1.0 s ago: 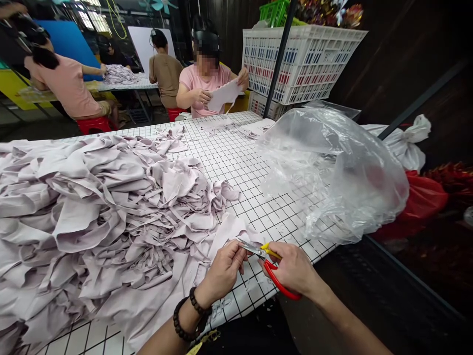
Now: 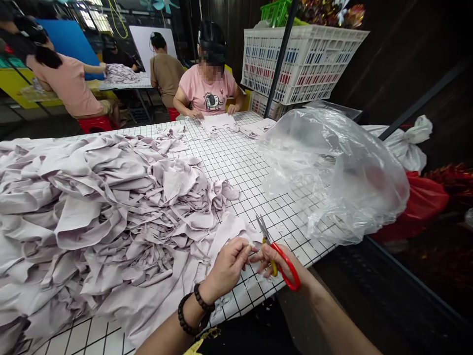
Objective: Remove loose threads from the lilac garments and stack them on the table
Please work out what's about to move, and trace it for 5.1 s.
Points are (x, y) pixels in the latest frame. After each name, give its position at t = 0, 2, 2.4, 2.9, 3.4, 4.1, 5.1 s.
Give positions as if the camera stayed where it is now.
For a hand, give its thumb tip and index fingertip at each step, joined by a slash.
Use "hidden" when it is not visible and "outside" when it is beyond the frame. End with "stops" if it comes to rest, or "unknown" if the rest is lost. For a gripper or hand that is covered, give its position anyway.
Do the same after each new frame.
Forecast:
red and yellow scissors: (275, 253) (281, 222) (256, 238) (267, 255) (264, 256) (264, 259) (266, 260)
lilac garment with straps: (236, 234) (242, 249) (234, 245) (240, 238) stops
left hand: (253, 249)/(259, 256) (223, 253)/(231, 260) (232, 242)/(239, 248) (240, 240)/(245, 247) (241, 243)/(247, 252) (241, 245)/(247, 254) (242, 252)/(248, 254)
right hand: (261, 248)/(261, 257) (273, 228)/(277, 222) (238, 242)/(246, 236) (258, 263)/(264, 252) (253, 262)/(261, 254) (252, 268)/(258, 255) (256, 264)/(264, 259)

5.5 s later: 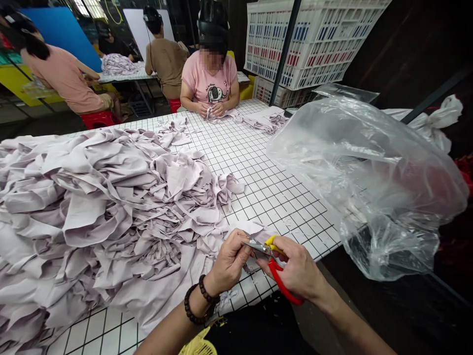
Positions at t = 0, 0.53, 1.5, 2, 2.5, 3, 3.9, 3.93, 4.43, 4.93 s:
red and yellow scissors: (274, 258) (274, 258) (295, 199) stops
lilac garment with straps: (248, 232) (249, 231) (247, 247) (255, 222) (256, 226) (238, 246) (250, 233) (248, 234) (278, 267) outside
left hand: (250, 247)/(256, 253) (250, 247)/(256, 256) (211, 248)/(212, 257) (204, 238)/(207, 231) (229, 230)/(216, 210) (197, 232)/(210, 222) (188, 223)/(180, 225) (184, 224)/(176, 225) (159, 274)/(161, 255) outside
right hand: (263, 260)/(274, 259) (264, 257)/(281, 263) (292, 207)/(293, 204) (284, 186)/(286, 179) (271, 186)/(267, 180) (268, 272)/(263, 270) (308, 228)/(301, 222) (310, 227)/(303, 221) (418, 246)/(382, 223) outside/(464, 304)

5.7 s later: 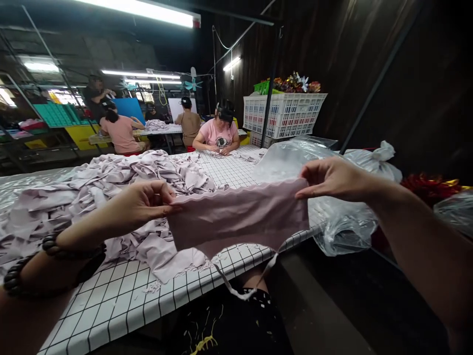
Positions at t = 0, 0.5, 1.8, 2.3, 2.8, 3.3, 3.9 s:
lilac garment with straps: (238, 217) (242, 236) (249, 223) (245, 221) (245, 217) stops
left hand: (179, 207)/(168, 206) (186, 234)/(186, 228) (246, 284)/(251, 279) (254, 266)/(256, 272) (256, 249)/(257, 255) (256, 245)/(256, 252) (248, 245)/(250, 253)

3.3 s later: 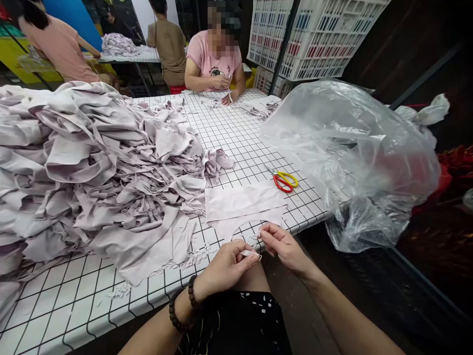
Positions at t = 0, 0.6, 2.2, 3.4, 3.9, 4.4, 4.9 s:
left hand: (258, 255)/(255, 257) (247, 257)/(247, 261) (232, 212)/(232, 213) (231, 212)/(233, 213) (228, 211)/(235, 202) (222, 201)/(225, 198) (228, 217)/(226, 195)
right hand: (263, 236)/(262, 242) (258, 252)/(260, 255) unknown

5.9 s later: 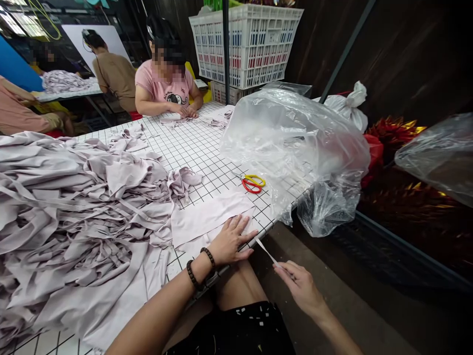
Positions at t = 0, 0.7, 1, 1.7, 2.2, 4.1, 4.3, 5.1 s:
right hand: (278, 269)/(272, 266) (288, 253)/(285, 248) (258, 243)/(253, 241) (317, 281)/(304, 265) (301, 252)/(293, 249) (236, 214)/(234, 218) stops

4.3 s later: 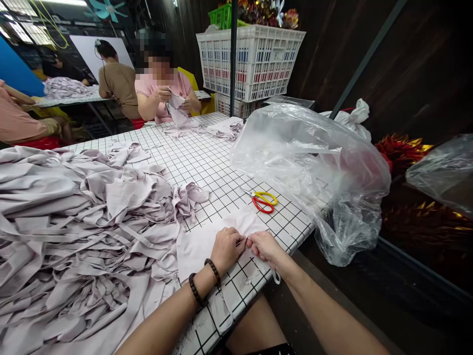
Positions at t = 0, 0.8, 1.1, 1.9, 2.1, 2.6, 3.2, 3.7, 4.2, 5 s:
lilac garment with straps: (218, 243) (218, 242) (218, 244) (221, 244) (223, 246) (216, 253) stops
lilac garment with straps: (191, 198) (191, 198) (191, 198) (191, 198) (191, 198) (191, 198) (183, 183) (217, 262) (209, 274) (186, 242)
left hand: (246, 240)/(245, 243) (247, 239)/(242, 245) (246, 241)/(243, 245) (185, 240)/(179, 237) (186, 242)/(179, 231) (186, 224)/(177, 210) (117, 199)/(112, 198) (174, 222)/(164, 176) (181, 243)/(190, 225) (148, 241)/(156, 247)
right hand: (251, 239)/(249, 244) (248, 239)/(249, 247) (244, 238)/(248, 249) (252, 210)/(254, 211) (255, 202)/(259, 203) (241, 197)/(236, 191) (236, 156)/(233, 154) unknown

